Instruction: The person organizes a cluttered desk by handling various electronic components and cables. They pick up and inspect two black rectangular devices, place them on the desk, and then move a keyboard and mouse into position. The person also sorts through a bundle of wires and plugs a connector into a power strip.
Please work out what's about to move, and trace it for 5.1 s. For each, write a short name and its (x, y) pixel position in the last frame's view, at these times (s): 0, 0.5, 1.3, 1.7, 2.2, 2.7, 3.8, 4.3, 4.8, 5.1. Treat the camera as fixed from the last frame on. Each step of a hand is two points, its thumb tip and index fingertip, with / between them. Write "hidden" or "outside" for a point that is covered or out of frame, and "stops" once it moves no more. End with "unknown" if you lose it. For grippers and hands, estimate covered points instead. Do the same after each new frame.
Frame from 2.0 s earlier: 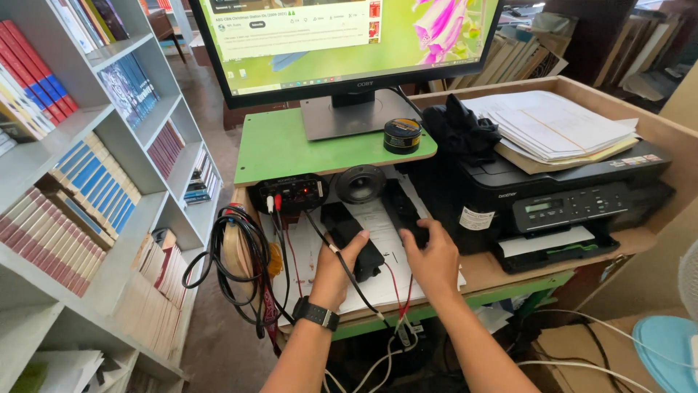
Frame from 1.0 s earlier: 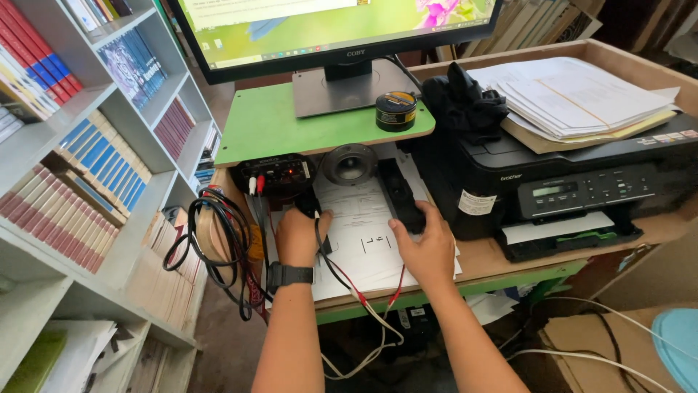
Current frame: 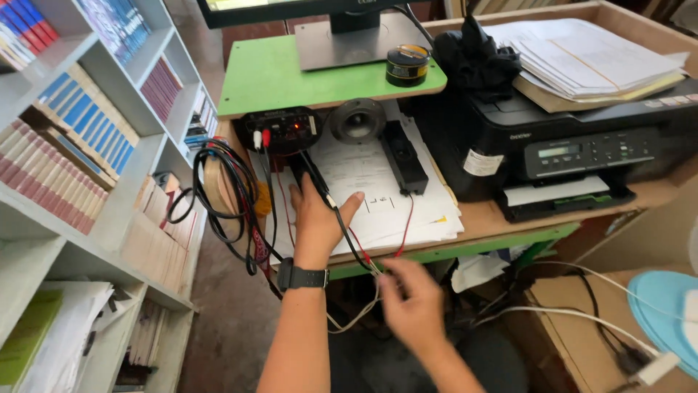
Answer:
black rectangular speaker: (309, 178) (310, 185) (305, 176) (304, 176) (302, 176) (300, 176) (293, 173) (288, 166) (284, 165) (283, 163)
black cable with white tape and plug: (339, 218) (363, 179) (377, 162) (378, 164) (362, 202) (344, 224) (337, 209) stops
white speaker wire with red ends: (374, 275) (374, 275) (374, 275) (374, 275) (374, 275) (352, 283) (349, 279) (342, 272) (341, 273) (336, 274)
left hand: (360, 194)/(304, 174) (353, 210)/(296, 182) (321, 188)/(285, 176) (316, 185)/(272, 178) (318, 190)/(276, 175) (318, 189)/(274, 176) (310, 182)/(273, 166) (298, 175)/(272, 159) (296, 181)/(274, 164) (289, 181)/(282, 163)
right hand: (387, 274)/(384, 263) (423, 243)/(420, 237) (443, 201)/(441, 195) (438, 208)/(443, 192) (385, 280)/(380, 276) (343, 291)/(350, 282) (357, 282)/(346, 257) (347, 278)/(335, 267) (346, 280)/(338, 271) (341, 282)/(333, 272)

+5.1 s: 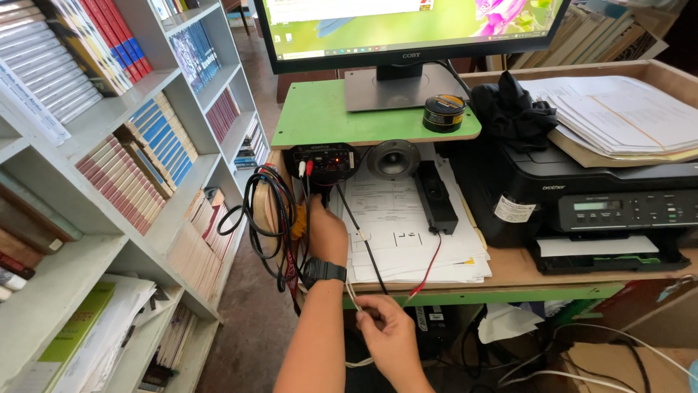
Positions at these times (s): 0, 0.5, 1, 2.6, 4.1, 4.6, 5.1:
black rectangular speaker: (435, 196) (435, 196) (435, 196) (439, 194) (466, 213) stops
white speaker wire with red ends: (357, 305) (352, 307) (367, 329) (355, 282) stops
white printed paper sheet: (398, 221) (398, 221) (398, 221) (398, 221) (402, 232) (406, 236) (406, 238)
left hand: (323, 209)/(319, 192) (330, 215)/(338, 201) (354, 249)/(356, 232) (435, 361)/(442, 351) (439, 166)/(435, 146) (411, 189)/(404, 169) (446, 147)/(435, 131)
right hand: (362, 313)/(355, 302) (357, 313)/(351, 303) (389, 321)/(374, 305) (437, 218)/(455, 194) (458, 247)/(484, 226) (461, 252)/(492, 230) (460, 250)/(493, 228)

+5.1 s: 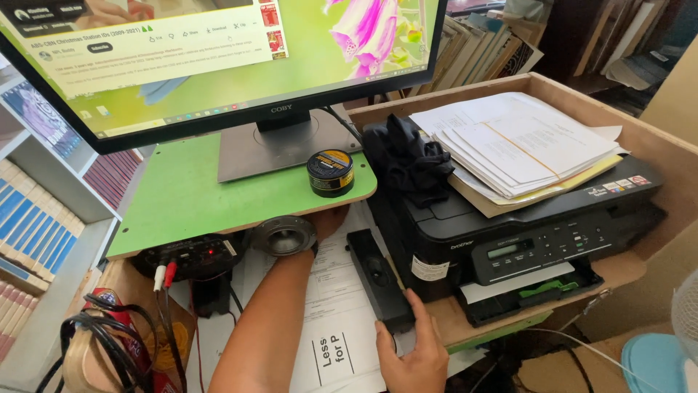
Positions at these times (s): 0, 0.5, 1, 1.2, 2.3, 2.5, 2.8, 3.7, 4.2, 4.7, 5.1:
black rectangular speaker: (380, 279) (377, 278) (380, 287) (379, 290) (365, 248) (370, 258) (380, 271) (362, 227) (361, 220) (364, 217) (369, 229)
white printed paper sheet: (327, 306) (326, 306) (322, 309) (312, 323) (311, 319) (311, 315) (310, 318) (302, 338) (305, 317) (304, 316) (310, 318)
left hand: (352, 193)/(337, 177) (339, 202)/(325, 192) (352, 267)/(336, 258) (376, 381)/(354, 323) outside/(350, 337) outside/(375, 360) (392, 390)/(397, 369) outside/(396, 375) (363, 387)/(362, 357) (362, 383)/(361, 354) (361, 390)/(357, 343)
right hand: (380, 325)/(411, 291) (377, 322)/(406, 289) (381, 333)/(407, 297) (378, 335)/(409, 296) (368, 274)/(379, 242) (377, 290)/(385, 256) (389, 305)/(396, 267) (363, 251)/(370, 227) (369, 248)/(369, 242) (376, 248)/(372, 239) (340, 327)/(348, 303)

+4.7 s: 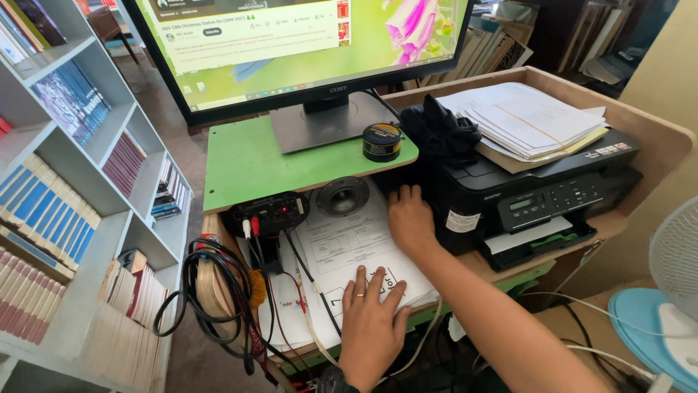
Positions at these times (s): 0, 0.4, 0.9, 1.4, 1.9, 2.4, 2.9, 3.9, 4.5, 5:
white speaker wire with red ends: (320, 344) (320, 344) (320, 344) (320, 344) (320, 344) (320, 344) (341, 377) (329, 364) stops
green-edged sliding keyboard tray: (425, 313) (425, 313) (425, 313) (425, 313) (431, 326) (455, 358) (444, 360) (450, 378) stops
left hand: (407, 307)/(404, 285) (405, 315)/(400, 277) (412, 345)/(415, 319) unknown
right hand: (402, 209)/(398, 202) (387, 262)/(391, 245) (421, 317)/(412, 306) (451, 374)/(441, 369) (450, 300)/(464, 300) (467, 333)/(484, 335) (469, 338)/(485, 343) (526, 287)/(526, 275) (528, 287)/(528, 273) (532, 287)/(526, 273)

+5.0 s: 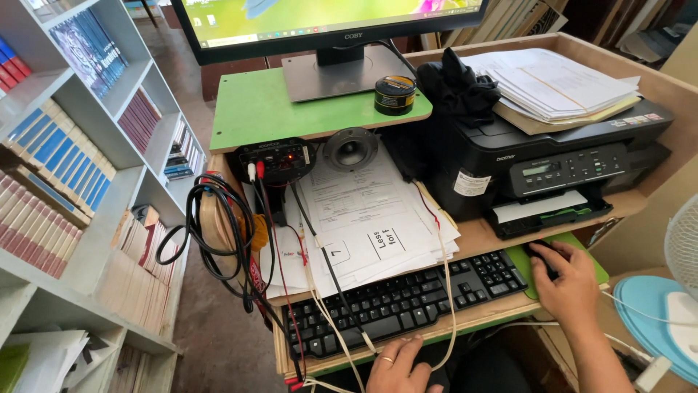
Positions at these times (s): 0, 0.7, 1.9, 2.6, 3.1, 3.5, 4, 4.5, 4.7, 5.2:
left hand: (447, 383)/(424, 372) (431, 371)/(422, 359) (217, 174)/(226, 151) (207, 173)/(220, 149) (205, 169)/(219, 148) (204, 168)/(220, 149) stops
right hand: (536, 259)/(532, 246) (534, 258)/(541, 243) (268, 192)/(266, 190) (254, 185)/(258, 185) (256, 180)/(255, 182) stops

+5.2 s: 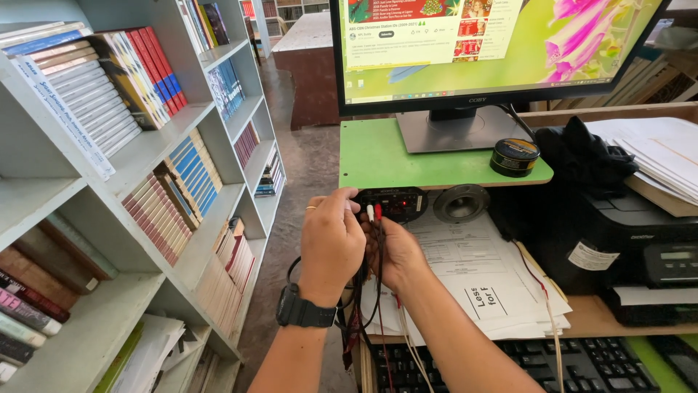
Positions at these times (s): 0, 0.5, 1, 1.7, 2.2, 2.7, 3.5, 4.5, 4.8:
right hand: (369, 220)/(366, 220) (370, 219)/(367, 221) (369, 218)/(366, 221) (369, 220)/(366, 221) (374, 224)/(371, 225) (418, 210)/(414, 204) (427, 217)/(425, 220) (454, 207)/(459, 211) (454, 208)/(458, 210)

